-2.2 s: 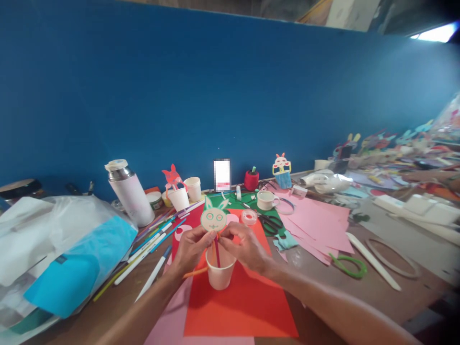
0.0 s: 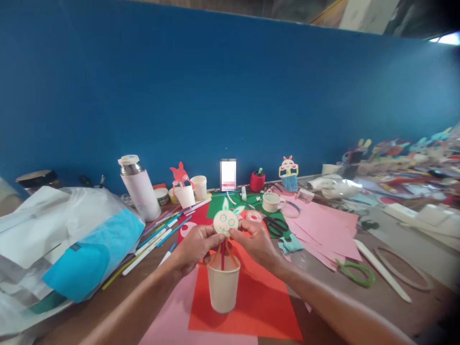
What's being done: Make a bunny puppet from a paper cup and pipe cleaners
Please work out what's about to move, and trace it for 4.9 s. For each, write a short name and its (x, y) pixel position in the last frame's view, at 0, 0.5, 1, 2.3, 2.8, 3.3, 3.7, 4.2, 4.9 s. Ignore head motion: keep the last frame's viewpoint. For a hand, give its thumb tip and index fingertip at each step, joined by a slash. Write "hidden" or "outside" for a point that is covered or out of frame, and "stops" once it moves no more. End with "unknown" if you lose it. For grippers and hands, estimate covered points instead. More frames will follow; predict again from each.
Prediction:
white paper cup with pipe cleaners: (224, 284) (232, 290) (231, 295) (226, 297) (224, 296) (227, 295) (224, 294) (226, 293) (222, 279)
left hand: (229, 235)/(232, 241) (233, 242)/(237, 248) (234, 246)/(237, 251) (228, 246)/(232, 249) (230, 242)/(233, 242) (230, 244)/(235, 247) (232, 241)/(231, 250) (233, 241)/(232, 252) (221, 230)/(223, 238)
right hand: (231, 229)/(235, 238) (235, 230)/(242, 238) (232, 233)/(230, 240) (231, 237)/(227, 241) (232, 234)/(229, 241) (232, 234)/(229, 235) (231, 234)/(228, 235) (231, 233)/(228, 233) (255, 217)/(253, 215)

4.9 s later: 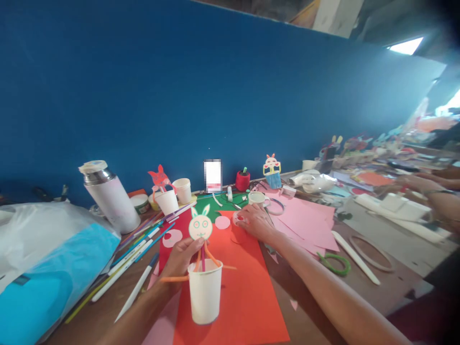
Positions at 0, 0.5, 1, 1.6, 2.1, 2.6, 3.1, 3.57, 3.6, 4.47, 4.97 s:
white paper cup with pipe cleaners: (206, 292) (203, 284) (199, 289) (198, 295) (200, 294) (201, 293) (204, 291) (205, 290) (205, 290) (209, 290) (207, 279)
paper bunny head: (201, 227) (194, 223) (190, 223) (196, 227) (197, 228) (197, 228) (198, 228) (198, 228) (199, 228) (203, 227) (188, 224)
small clear tape roll: (239, 218) (227, 214) (218, 232) (214, 242) (213, 240) (213, 241) (212, 237) (213, 237) (213, 237) (209, 231) (207, 227)
left hand: (204, 238)/(207, 246) (199, 234)/(205, 243) (196, 234)/(209, 230) (200, 239)/(205, 243) (201, 240)/(208, 242) (202, 240)/(208, 243) (203, 240)/(208, 241) (204, 241)/(209, 241) (205, 241)/(209, 241) (209, 240)/(210, 246) (197, 232)/(203, 236)
right hand: (240, 219)/(238, 217) (235, 216)/(231, 217) (226, 235)/(222, 237) (223, 236)/(217, 235) (224, 233)/(219, 232) (225, 233)/(219, 234) (225, 231)/(223, 233) (222, 234)/(223, 235) (221, 234)/(223, 235) (220, 237)/(221, 241) (224, 229)/(222, 235)

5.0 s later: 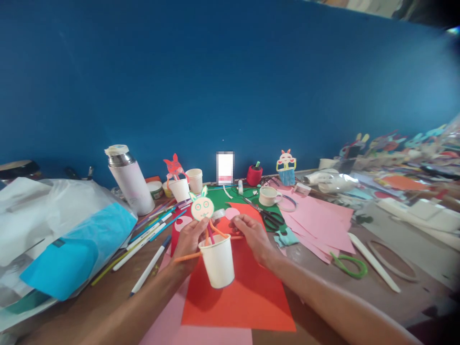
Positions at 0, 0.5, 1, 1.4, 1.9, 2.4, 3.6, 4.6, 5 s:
white paper cup with pipe cleaners: (218, 262) (218, 261) (224, 268) (226, 270) (213, 272) (204, 271) (209, 276) (204, 263) (203, 261)
paper bunny head: (202, 209) (199, 208) (208, 212) (212, 213) (212, 212) (212, 212) (226, 217) (206, 207) (203, 206)
small clear tape roll: (219, 215) (218, 213) (224, 216) (229, 213) (241, 217) (244, 228) (235, 238) (245, 217) hidden
left hand: (210, 218)/(215, 222) (209, 216)/(215, 218) (215, 222)/(221, 226) (219, 226)/(225, 226) (216, 223)/(219, 230) (215, 223)/(214, 233) (223, 230)/(218, 247) (210, 217)/(211, 223) (208, 217)/(209, 224)
right hand: (235, 218)/(233, 224) (230, 223)/(225, 210) (232, 220)/(228, 209) (239, 212)/(234, 206) (247, 206)/(241, 206) (243, 213)/(237, 216) (232, 229)/(224, 235) (245, 213)/(241, 210) (246, 215)/(246, 212)

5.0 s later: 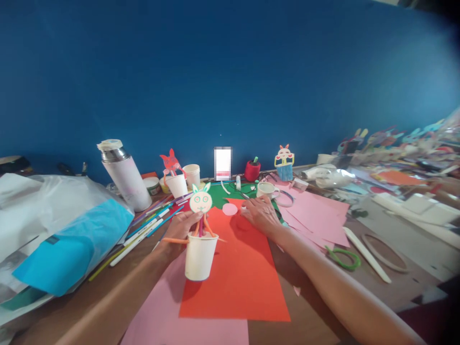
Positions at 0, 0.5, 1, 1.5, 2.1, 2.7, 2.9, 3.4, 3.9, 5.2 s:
white paper cup with pipe cleaners: (201, 256) (202, 258) (210, 272) (209, 271) (199, 225) (195, 219) stops
paper bunny head: (201, 202) (204, 204) (220, 213) (228, 205) (231, 202) (228, 204) (229, 205) (227, 214) (215, 238) (215, 239)
left hand: (205, 213)/(206, 220) (208, 215)/(209, 220) (223, 229)/(223, 234) (222, 231)/(220, 232) (198, 212)/(200, 201) (192, 210)/(192, 194) (184, 202)/(178, 181) (211, 220)/(227, 237) (214, 231)/(217, 230) (216, 241)/(220, 228)
right hand: (244, 211)/(243, 207) (244, 211)/(244, 209) (229, 218)/(229, 220) (234, 211)/(234, 218) (236, 208)/(235, 211) (235, 210)/(234, 213) (235, 210)/(234, 214) (234, 220)/(230, 221) (232, 234)/(222, 234) (247, 217)/(244, 204)

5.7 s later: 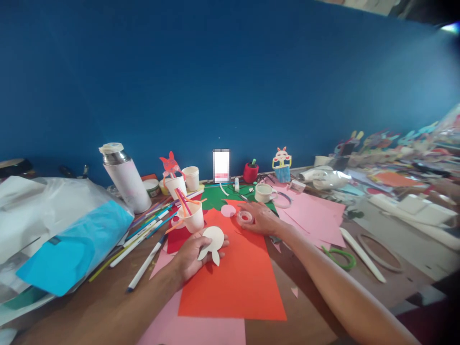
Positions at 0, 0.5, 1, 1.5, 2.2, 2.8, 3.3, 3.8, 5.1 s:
paper bunny head: (213, 240) (213, 238) (213, 239) (208, 235) (211, 247) (210, 261) (212, 260) (214, 258) (223, 252)
white glue stick: (236, 184) (236, 184) (235, 182) (233, 198) (222, 230) (224, 238) (220, 236) (221, 230) (229, 229)
left hand: (214, 241)/(218, 228) (214, 240)/(218, 228) (214, 241)/(219, 230) (211, 232)/(215, 221) (211, 234)/(216, 228) (218, 234)/(226, 245) (217, 235)/(225, 244) (217, 231)/(226, 240) (227, 241)/(231, 230)
right hand: (244, 222)/(238, 206) (242, 201)/(239, 196) (231, 189)/(235, 191) (243, 200)/(239, 196) (234, 229)/(229, 225) (234, 234)/(228, 231) (243, 226)/(238, 222) (229, 233)/(227, 230) (228, 236)/(230, 232)

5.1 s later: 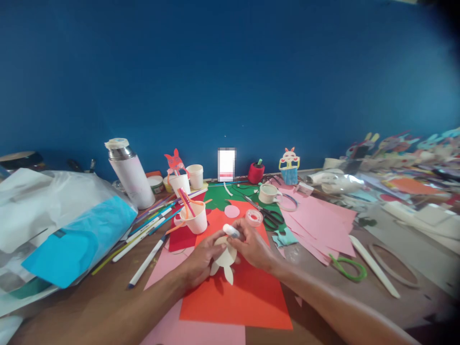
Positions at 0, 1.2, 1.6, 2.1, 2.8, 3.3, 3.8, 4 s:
paper bunny head: (225, 254) (220, 248) stops
white glue stick: (233, 232) (229, 233) (223, 228) stops
left hand: (230, 244)/(234, 231) (226, 235)/(227, 234) (222, 229)/(222, 230) (223, 229)/(223, 233) stops
right hand: (231, 238)/(233, 234) (233, 241)/(228, 230) (235, 242)/(239, 236) (236, 241)/(239, 249) (237, 234)/(239, 254) (236, 235)/(237, 249) (233, 237)/(232, 237) (231, 239)/(231, 234)

